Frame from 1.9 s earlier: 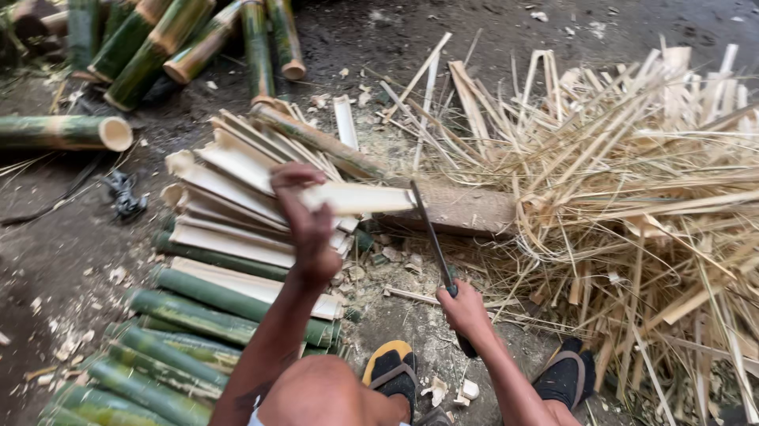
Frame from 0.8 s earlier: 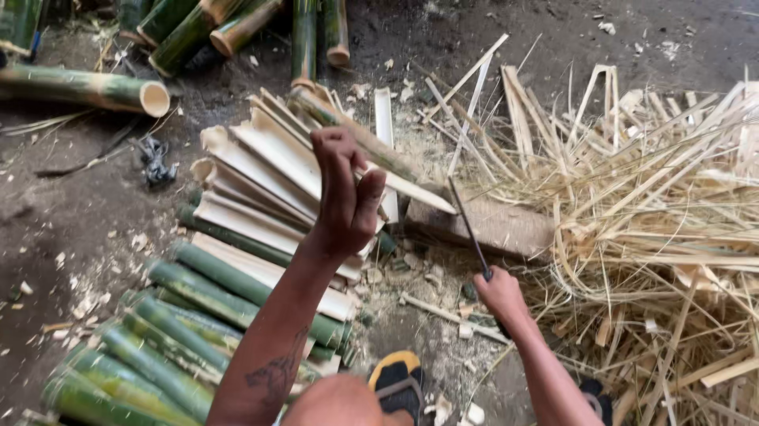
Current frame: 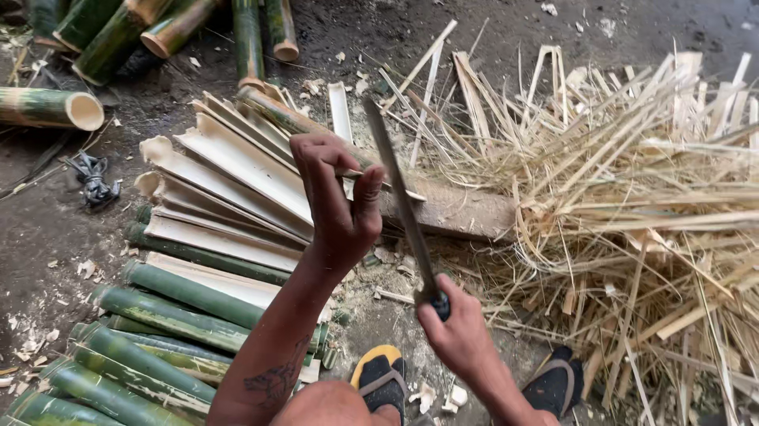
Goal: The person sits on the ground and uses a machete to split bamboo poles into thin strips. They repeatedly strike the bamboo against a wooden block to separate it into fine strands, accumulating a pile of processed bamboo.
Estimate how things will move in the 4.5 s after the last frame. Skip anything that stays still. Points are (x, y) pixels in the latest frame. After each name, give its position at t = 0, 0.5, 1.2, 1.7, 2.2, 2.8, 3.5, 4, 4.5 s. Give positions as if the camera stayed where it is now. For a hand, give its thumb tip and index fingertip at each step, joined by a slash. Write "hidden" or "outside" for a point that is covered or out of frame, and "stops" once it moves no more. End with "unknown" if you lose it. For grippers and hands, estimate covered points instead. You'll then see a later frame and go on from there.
machete: (404, 207) (424, 205) (454, 245) (469, 270) (441, 275) (429, 239) (424, 263) (424, 256) (387, 234)
split green bamboo slat: (370, 179) (361, 167) (365, 148) (407, 203) (368, 174) (359, 197) (369, 206) (368, 206) (369, 175)
left hand: (379, 170)/(348, 167) (342, 136)/(320, 149) (315, 134)/(306, 131) (415, 171)/(420, 170) (338, 158)/(339, 144) (307, 216)/(300, 199) (297, 243)/(334, 227) (287, 236)/(328, 222) (346, 194)/(318, 167)
right hand: (423, 305)/(426, 310) (433, 266)/(438, 268) (451, 283)/(458, 283) (456, 314)/(466, 317) (432, 314)/(438, 318) (433, 273)/(438, 284) (434, 310)/(437, 309) (441, 300)/(441, 301) (429, 306)/(431, 303)

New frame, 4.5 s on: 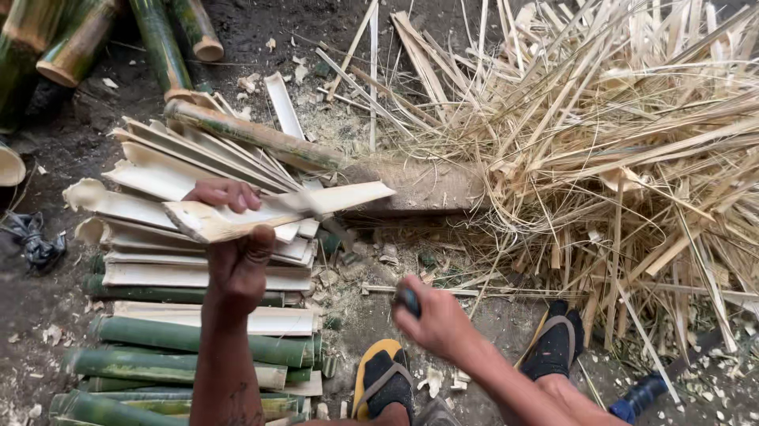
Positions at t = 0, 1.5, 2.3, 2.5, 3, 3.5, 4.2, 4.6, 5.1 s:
machete: (344, 240) (410, 208) (238, 357) (279, 327) (321, 290) (309, 254) (512, 209) (521, 252) (464, 228)
split green bamboo slat: (282, 208) (230, 195) outside outside outside stops
split green bamboo slat: (178, 277) (178, 277) (178, 277) (178, 277) (178, 277) (195, 299) (355, 206) (454, 248) (449, 248)
left hand: (268, 230)/(228, 208) (273, 163)/(203, 155) (162, 369)/(121, 377) (186, 359)/(154, 362) (282, 298)/(260, 266) (263, 306)/(254, 292) (410, 176)/(304, 91) (483, 279)/(457, 245) (473, 273)/(453, 239)
right hand: (405, 304)/(407, 299) (413, 250)/(416, 254) (283, 391)/(299, 373) (317, 367)/(331, 353) (354, 338)/(368, 330) (355, 318)/(363, 311) (511, 361)/(511, 296) (546, 377)/(533, 328) (513, 359)/(506, 325)

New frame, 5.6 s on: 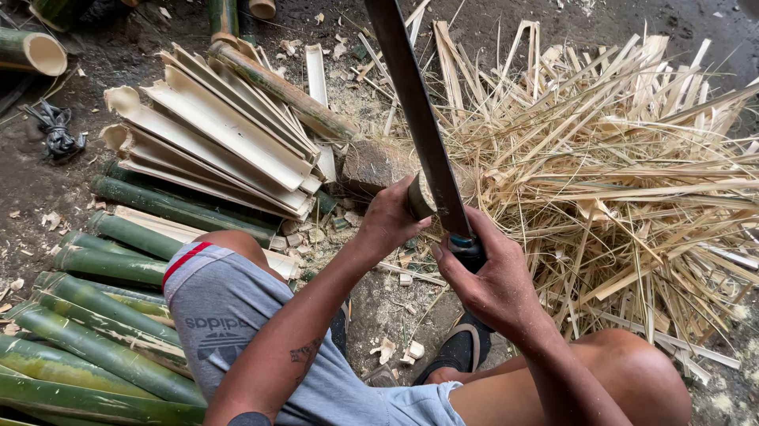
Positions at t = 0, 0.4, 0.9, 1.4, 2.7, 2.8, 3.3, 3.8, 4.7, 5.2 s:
machete: (422, 130) (424, 136) (426, 144) (434, 150) (443, 147) (425, 143) (416, 177) (391, 111) (432, 153) (493, 183)
split green bamboo slat: (420, 198) (421, 197) (426, 209) (432, 203) (463, 139) (452, 112) (434, 55) (390, 92) (411, 76) (372, 121)
left hand: (432, 220)/(423, 184) (432, 219)/(423, 187) (433, 227)/(425, 197) (436, 226)/(426, 200) (442, 60)/(425, 80) (434, 76)/(410, 94) (458, 81)/(435, 5) (398, 57)/(403, 69) (415, 28)/(417, 41) (322, 81)/(344, 78)
right hand: (439, 252)/(445, 214) (443, 253)/(450, 214) (445, 262)/(466, 246) (462, 268)/(479, 255) (465, 207)/(465, 202) (435, 198)/(445, 194) (411, 211)/(423, 203) (401, 208)/(411, 204) (418, 216)/(428, 210) (466, 233)/(474, 231)

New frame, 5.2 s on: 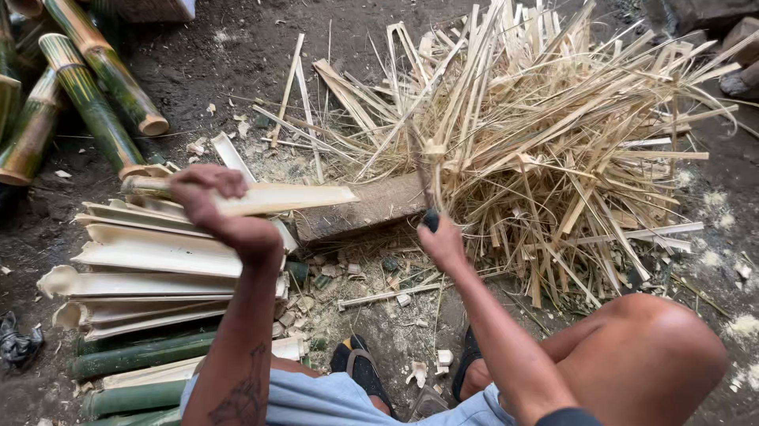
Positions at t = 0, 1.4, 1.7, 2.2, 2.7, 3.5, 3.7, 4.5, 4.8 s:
machete: (423, 180) (364, 200) (368, 214) (379, 235) (336, 223) (351, 206) (375, 204) (348, 245) (318, 224)
split green bamboo slat: (270, 198) (290, 181) (290, 177) (286, 184) (301, 200) (280, 179) (281, 176) (322, 204) (313, 199)
left hand: (192, 200)/(214, 184) (226, 188)/(196, 178) (227, 175)/(204, 163) (229, 169)/(232, 188) (236, 190)/(241, 205) (189, 161)/(207, 179) (203, 163)/(213, 180) (273, 197)/(279, 211) (250, 184)/(258, 212)
right hand: (424, 235)/(431, 229) (371, 234)/(378, 243) (377, 243)/(386, 243) (387, 264)/(390, 273) (353, 267)/(362, 270) (370, 238)/(380, 237) (378, 238)/(388, 240) (365, 274)/(370, 274) (366, 278)/(370, 278)

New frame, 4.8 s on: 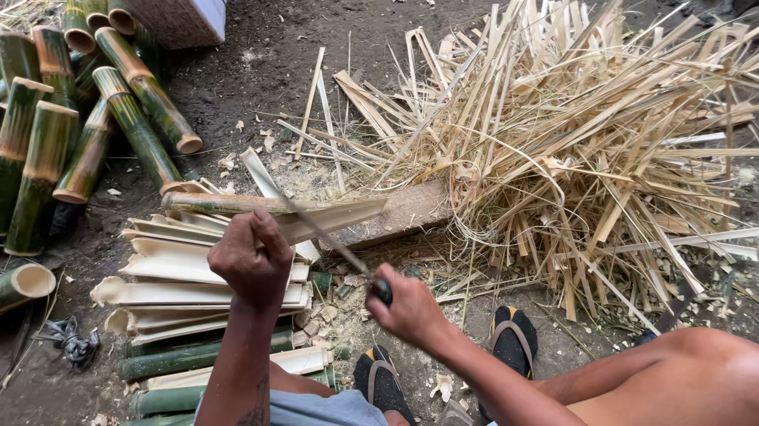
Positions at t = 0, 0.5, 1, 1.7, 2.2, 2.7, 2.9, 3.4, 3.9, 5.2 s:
machete: (330, 239) (350, 252) (387, 248) (412, 226) (351, 229) (379, 220) (411, 231) (341, 205) (412, 243) (373, 237)
split green bamboo slat: (318, 219) (323, 223) (315, 225) (311, 217) (319, 204) (309, 199) (310, 197) (312, 199) (314, 214) (294, 217)
left hand: (255, 208)/(266, 234) (279, 216)/(273, 242) (248, 214)/(248, 244) (233, 194)/(249, 223) (305, 203)/(286, 195) (267, 188)/(262, 191) (271, 179)/(265, 189) (281, 178)/(267, 187) (222, 198)/(240, 192) (192, 207)/(238, 194)
right hand: (380, 292)/(384, 292) (395, 307)/(402, 297) (401, 275)/(405, 267) (423, 253)/(432, 254) (395, 301)/(398, 298) (404, 273)/(404, 270) (425, 267)/(429, 271) (382, 280)/(388, 283) (426, 275)/(431, 281) (383, 270)/(383, 268)

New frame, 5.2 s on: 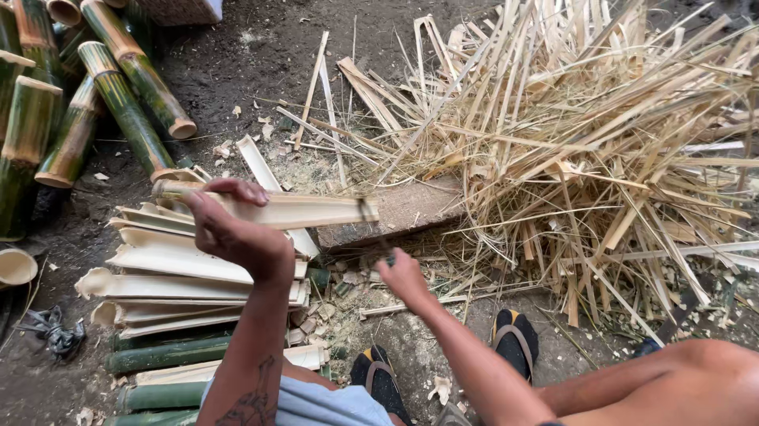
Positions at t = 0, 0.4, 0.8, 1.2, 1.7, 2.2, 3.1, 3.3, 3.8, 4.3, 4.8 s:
machete: (374, 230) (335, 221) (345, 218) (402, 215) (341, 222) (413, 242) (357, 191) (403, 218) (304, 227) outside (211, 341)
split green bamboo slat: (294, 211) (303, 209) (305, 209) (303, 201) (299, 207) (318, 188) (301, 179) (295, 177) (52, 198) outside (216, 425)
left hand: (186, 200)/(235, 185) (214, 196)/(260, 197) (223, 191)/(269, 200) (219, 182)/(262, 186) (220, 183)/(263, 189) (294, 170)/(271, 153) (269, 145)/(238, 150) (254, 142)/(225, 146) (72, 200)/(76, 201) outside (258, 349)/(254, 336)
right hand: (383, 263)/(383, 262) (380, 284)/(387, 280) (402, 279)/(408, 279) (423, 259)/(432, 261) (383, 283)/(384, 276) (419, 281)/(427, 287) (387, 259)/(388, 260) (416, 250)/(423, 255) (349, 287)/(358, 288) outside (247, 365)/(267, 357)

